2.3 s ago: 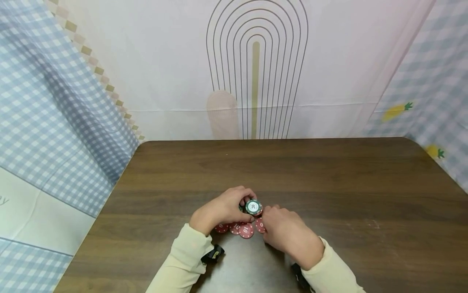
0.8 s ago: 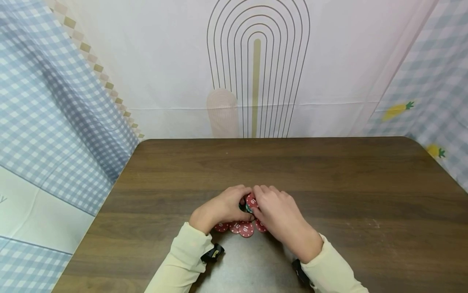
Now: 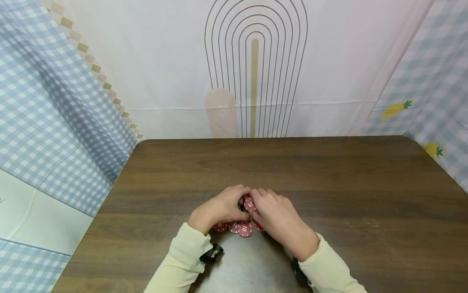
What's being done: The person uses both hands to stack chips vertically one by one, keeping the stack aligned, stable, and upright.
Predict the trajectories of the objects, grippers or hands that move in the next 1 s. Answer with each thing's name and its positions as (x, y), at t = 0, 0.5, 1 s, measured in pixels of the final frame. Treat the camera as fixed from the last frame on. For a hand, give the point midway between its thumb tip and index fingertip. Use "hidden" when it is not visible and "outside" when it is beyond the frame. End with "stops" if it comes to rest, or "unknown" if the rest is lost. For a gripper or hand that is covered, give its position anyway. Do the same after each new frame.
right hand: (255, 205) (259, 209) (263, 218)

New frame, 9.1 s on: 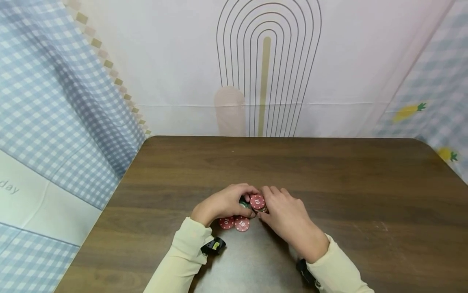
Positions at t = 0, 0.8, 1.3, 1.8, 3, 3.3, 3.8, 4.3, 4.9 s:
red poker chip: (242, 224) (242, 224) (237, 226) (238, 227) (246, 214) (253, 202) (253, 199) (256, 201) (257, 200)
right hand: (262, 204) (251, 211) (242, 226) (242, 223) (252, 213) (258, 202) (259, 201) (261, 203) (265, 205)

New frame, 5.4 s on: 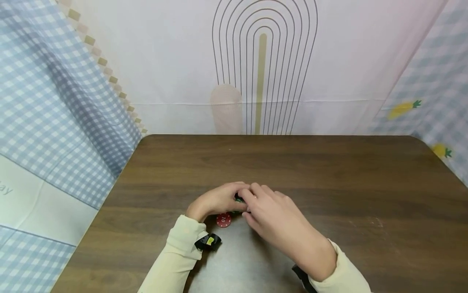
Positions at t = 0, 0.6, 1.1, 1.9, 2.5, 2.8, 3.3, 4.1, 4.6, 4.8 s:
red poker chip: (224, 220) (221, 217) hidden hidden (237, 223) (246, 202) (252, 200) stops
right hand: (246, 206) (227, 226) (227, 228) (232, 230) (239, 215) (251, 201) (255, 199) (256, 201) (256, 198) (255, 197)

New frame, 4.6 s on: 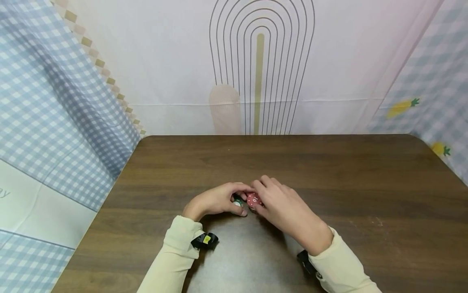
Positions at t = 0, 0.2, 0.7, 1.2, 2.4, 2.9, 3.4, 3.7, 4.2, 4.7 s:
green poker chip: hidden hidden hidden hidden (240, 191) (239, 192) (239, 192) (240, 189) (250, 196) (253, 198)
left hand: (253, 202) (253, 203) (252, 204) (250, 200) (244, 188) (244, 192) (242, 193) (244, 191) (255, 198) (258, 199)
right hand: (255, 198) (255, 197) (258, 200) (257, 204) (259, 208) stops

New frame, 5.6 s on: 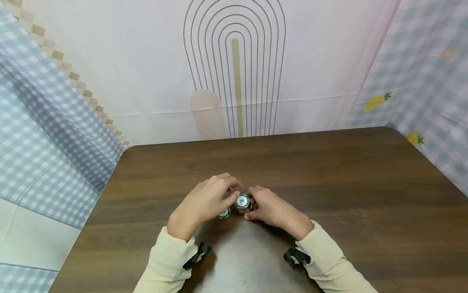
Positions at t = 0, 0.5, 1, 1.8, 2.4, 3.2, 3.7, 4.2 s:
green poker chip: (224, 214) (224, 214) (223, 210) (224, 210) (225, 199) (242, 200) (243, 200) (245, 202)
left hand: (240, 190) (228, 204) (228, 212) (227, 212) (227, 202) (247, 201) stops

